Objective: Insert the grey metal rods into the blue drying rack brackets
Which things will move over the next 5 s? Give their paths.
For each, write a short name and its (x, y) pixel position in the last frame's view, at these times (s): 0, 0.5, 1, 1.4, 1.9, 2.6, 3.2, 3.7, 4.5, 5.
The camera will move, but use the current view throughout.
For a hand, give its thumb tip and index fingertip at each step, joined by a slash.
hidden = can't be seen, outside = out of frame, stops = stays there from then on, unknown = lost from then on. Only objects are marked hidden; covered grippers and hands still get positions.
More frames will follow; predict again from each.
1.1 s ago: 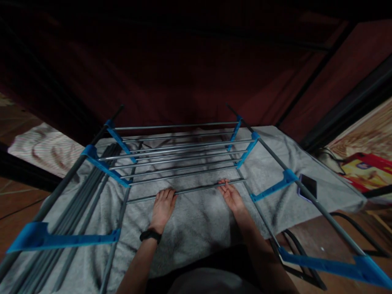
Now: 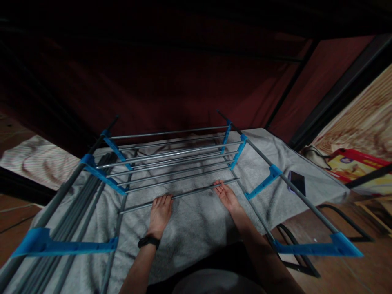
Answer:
right hand: (221, 184)/(222, 183) (222, 186)/(224, 184) (225, 187)/(227, 185) (231, 184)/(233, 185) unknown

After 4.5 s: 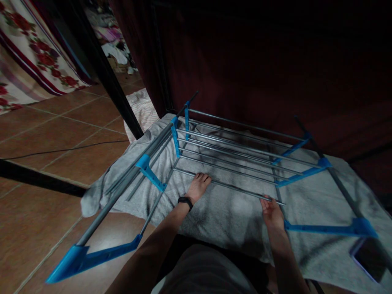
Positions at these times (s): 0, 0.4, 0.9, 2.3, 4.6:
grey metal rod: (222, 185) (225, 185) (225, 183) (265, 163) (222, 187)
left hand: (208, 183)/(211, 183) (209, 183)/(212, 182) (208, 182)/(211, 180) (224, 179)/(228, 170) (202, 183)/(204, 181)
right hand: (271, 198)/(271, 200) (252, 197)/(254, 197) unknown

